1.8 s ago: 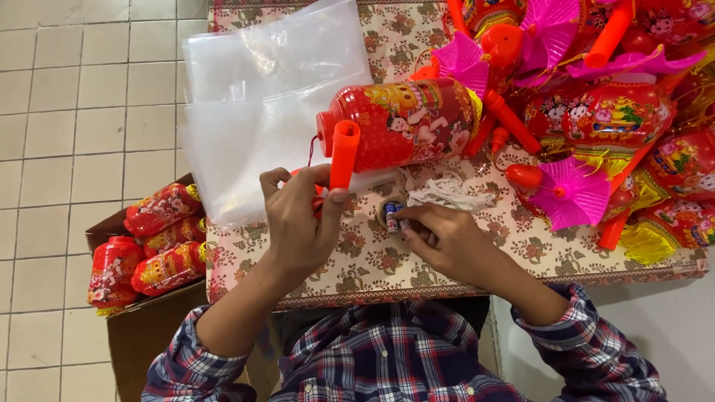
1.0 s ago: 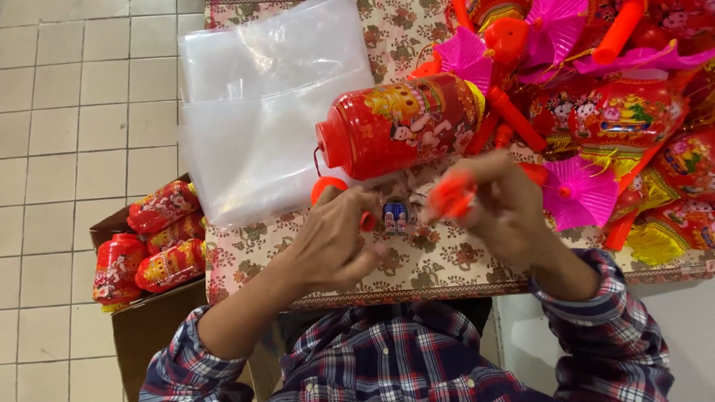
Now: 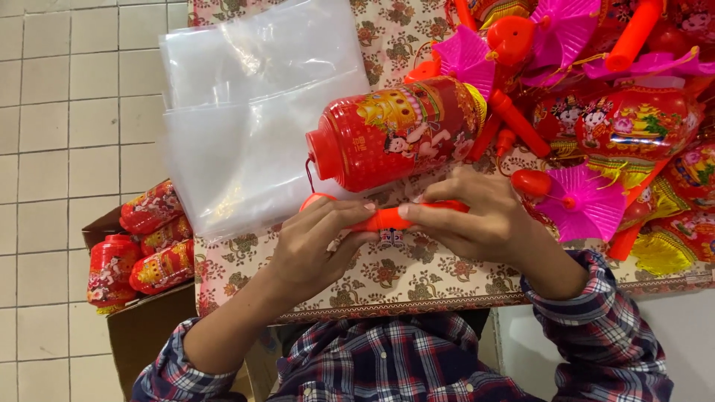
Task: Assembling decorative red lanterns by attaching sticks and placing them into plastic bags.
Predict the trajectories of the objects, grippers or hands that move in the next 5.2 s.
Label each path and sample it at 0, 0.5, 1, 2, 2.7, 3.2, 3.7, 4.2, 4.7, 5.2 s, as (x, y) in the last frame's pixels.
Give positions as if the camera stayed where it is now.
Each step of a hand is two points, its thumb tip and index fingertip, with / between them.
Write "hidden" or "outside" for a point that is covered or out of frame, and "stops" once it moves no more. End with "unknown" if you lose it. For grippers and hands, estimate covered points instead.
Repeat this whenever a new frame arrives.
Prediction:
red printed lantern with yellow tassel: (395, 132) (395, 132) (395, 132) (395, 132) (395, 132) (388, 176) (326, 145) (350, 147) (334, 150) (375, 174)
orange-red lantern handle stick: (416, 214) (406, 217) (431, 202) (417, 201) (444, 184) (504, 170) (500, 109) hidden hidden hidden
white wiping rag: (439, 229) (439, 229) (439, 229) (439, 229) (439, 229) (439, 229) (439, 229) (439, 229) (425, 218) (412, 237)
left hand: (380, 231)/(377, 212) (377, 226)/(376, 209) (404, 209)/(403, 194) (388, 210)/(383, 192) (270, 224)/(322, 176) (350, 196)/(353, 99) (304, 240)/(350, 120) (279, 148)/(355, 121) (253, 160)/(337, 114) (319, 183)/(385, 157)
right hand: (411, 223)/(395, 216) (398, 230)/(397, 204) (419, 220)/(426, 183) (407, 222)/(412, 185) (465, 206)/(440, 185) (481, 193)/(472, 164) (467, 162)/(461, 115) (419, 160)/(408, 141) (438, 231)/(425, 204) (402, 227)/(411, 181)

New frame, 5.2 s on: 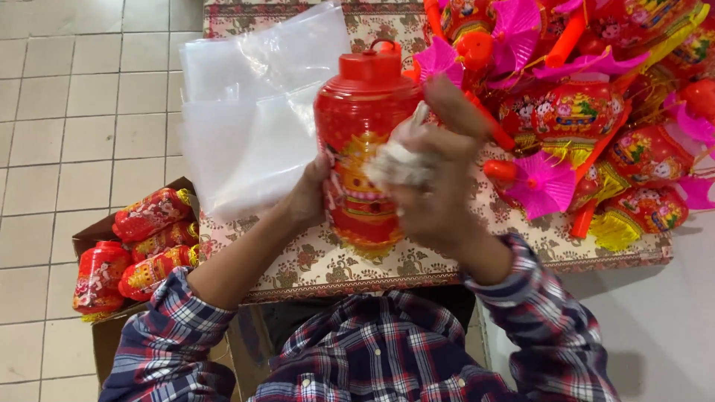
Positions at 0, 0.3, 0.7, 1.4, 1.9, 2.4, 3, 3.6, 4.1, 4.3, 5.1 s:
red printed lantern with yellow tassel: (366, 154) (346, 115) (374, 149) (345, 124) (359, 138) (369, 160) (360, 130) (379, 158) (363, 128) (365, 149) (359, 137)
white wiping rag: (399, 160) (342, 197) (432, 81) (342, 185) (403, 105) (401, 129) (356, 203) (440, 124) (337, 193) (378, 136) (356, 179)
left hand: (322, 147)/(376, 133) (309, 145)/(360, 138) (324, 164)/(374, 145) (293, 134)/(358, 119) (312, 134)/(360, 132) (348, 160)/(365, 107) (325, 119)/(338, 83) (334, 149)/(345, 82) (328, 132)/(324, 69) (326, 137)/(331, 86) (331, 130)/(328, 72)
right hand: (391, 165)/(397, 132) (323, 214)/(297, 186) (450, 90)/(453, 47) (336, 206)/(309, 175) (392, 112)/(426, 34) (399, 118)/(382, 83) (315, 231)/(293, 240) (455, 104)/(428, 52) (338, 212)/(304, 190) (407, 121)/(390, 87) (349, 193)/(327, 142)

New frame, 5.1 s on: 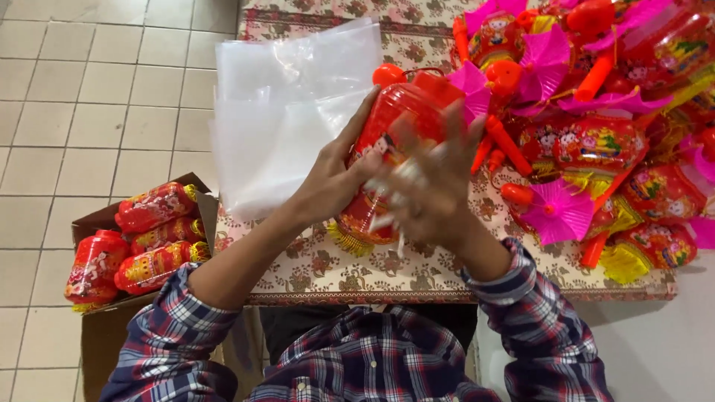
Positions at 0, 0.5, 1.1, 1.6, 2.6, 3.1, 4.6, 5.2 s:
red printed lantern with yellow tassel: (397, 151) (400, 147) (410, 188) (417, 148) (369, 139) (388, 119) (427, 156) (398, 170)
white wiping rag: (402, 192) (407, 188) (434, 178) (487, 144) (386, 199) (374, 197) (482, 151) (451, 196)
left hand: (378, 142)/(377, 86) (382, 146)/(373, 83) (422, 212)/(415, 129) (371, 152)/(380, 86) (316, 112)/(377, 112) (366, 137)/(348, 75) (389, 161)/(396, 107) (353, 136)/(400, 156)
right hand: (386, 205)/(372, 153) (445, 123)/(437, 121) (443, 146)/(433, 98) (492, 140)/(473, 98) (378, 224)/(350, 192) (374, 210)/(387, 155) (479, 160)/(532, 98) (445, 221)/(495, 115)

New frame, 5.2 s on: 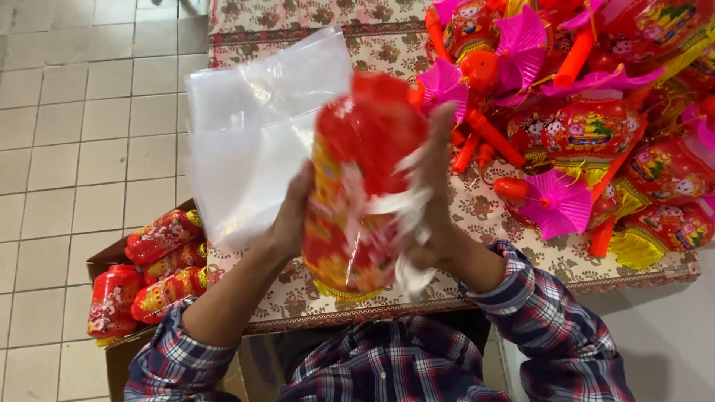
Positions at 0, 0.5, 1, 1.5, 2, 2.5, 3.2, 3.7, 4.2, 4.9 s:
red printed lantern with yellow tassel: (363, 190) (370, 176) (372, 206) (367, 200) (347, 154) (331, 164) (336, 193) (324, 176) outside outside
orange-red lantern handle stick: hidden hidden hidden hidden hidden hidden hidden (405, 172) (90, 370) outside
white wiping rag: (411, 218) (393, 194) (444, 167) (439, 198) (340, 230) (380, 237) (461, 148) (446, 147) stops
left hand: (309, 162)/(367, 173) (362, 187)/(365, 127) (339, 195)/(366, 148) (336, 214)/(360, 152) (294, 154)/(341, 145) (266, 126)/(346, 134) (275, 128)/(323, 106) (273, 185)/(275, 110) outside/(2, 381) outside
right hand: (409, 244)/(442, 130) (407, 185)/(430, 125) (422, 169)/(442, 116) (439, 215)/(446, 135) (344, 268)/(306, 236) (389, 258)/(350, 233) (376, 183)/(383, 149) (420, 170)/(400, 130) outside/(82, 311) outside

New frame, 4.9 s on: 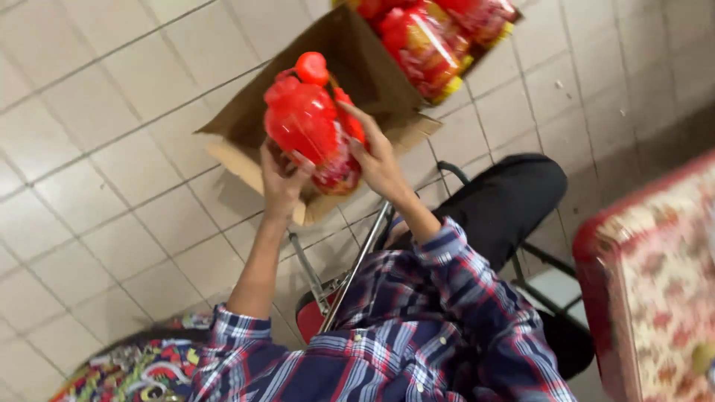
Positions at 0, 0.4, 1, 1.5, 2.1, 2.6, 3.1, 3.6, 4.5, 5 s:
red printed lantern with yellow tassel: (311, 134) (344, 171) (457, 220) outside outside outside outside outside outside outside
orange-red lantern handle stick: (350, 117) (408, 185) (534, 218) hidden hidden hidden hidden hidden outside outside
left hand: (317, 164)/(278, 126) (328, 224)/(309, 139) (432, 276)/(465, 194) outside outside unknown
right hand: (349, 141)/(340, 105) (403, 209)/(429, 165) (529, 264)/(536, 213) outside outside outside outside outside outside outside

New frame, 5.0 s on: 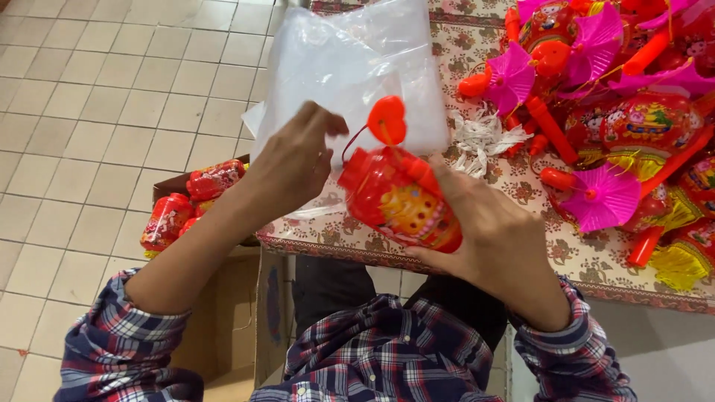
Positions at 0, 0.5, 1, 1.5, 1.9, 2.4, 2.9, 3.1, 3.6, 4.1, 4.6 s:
red printed lantern with yellow tassel: (404, 201) (400, 178) (395, 156) (387, 154) (373, 177) (374, 156) (354, 132) (362, 109) (373, 94) (365, 102) (365, 102)
orange-red lantern handle stick: (422, 175) (434, 150) (439, 135) (439, 136) (418, 162) (419, 131) (420, 144) (420, 108) (423, 107) (409, 130) (409, 130)
clear plastic bag: (341, 106) (353, 109) (348, 101) (354, 111) (363, 113) (369, 119) (371, 114) (378, 125) (393, 146) (383, 151) (370, 153)
left hand: (327, 153)/(341, 132) (371, 172)/(390, 144) (386, 184)/(401, 155) (299, 163)/(244, 162) (318, 173)/(288, 147) (372, 197)/(310, 141) (371, 179)/(330, 129) (405, 223)/(361, 159) (364, 205)/(329, 148) (300, 209)/(311, 184) (320, 195)/(318, 201)
right hand: (409, 252)/(439, 159) (396, 208)/(434, 123) (394, 192)/(438, 111) (397, 195)/(437, 124) (382, 224)/(415, 157) (382, 193)/(429, 109) (397, 183)/(389, 128) (378, 173)/(391, 84) (407, 181)/(384, 144) (504, 197)/(492, 174) (444, 181)/(438, 169)

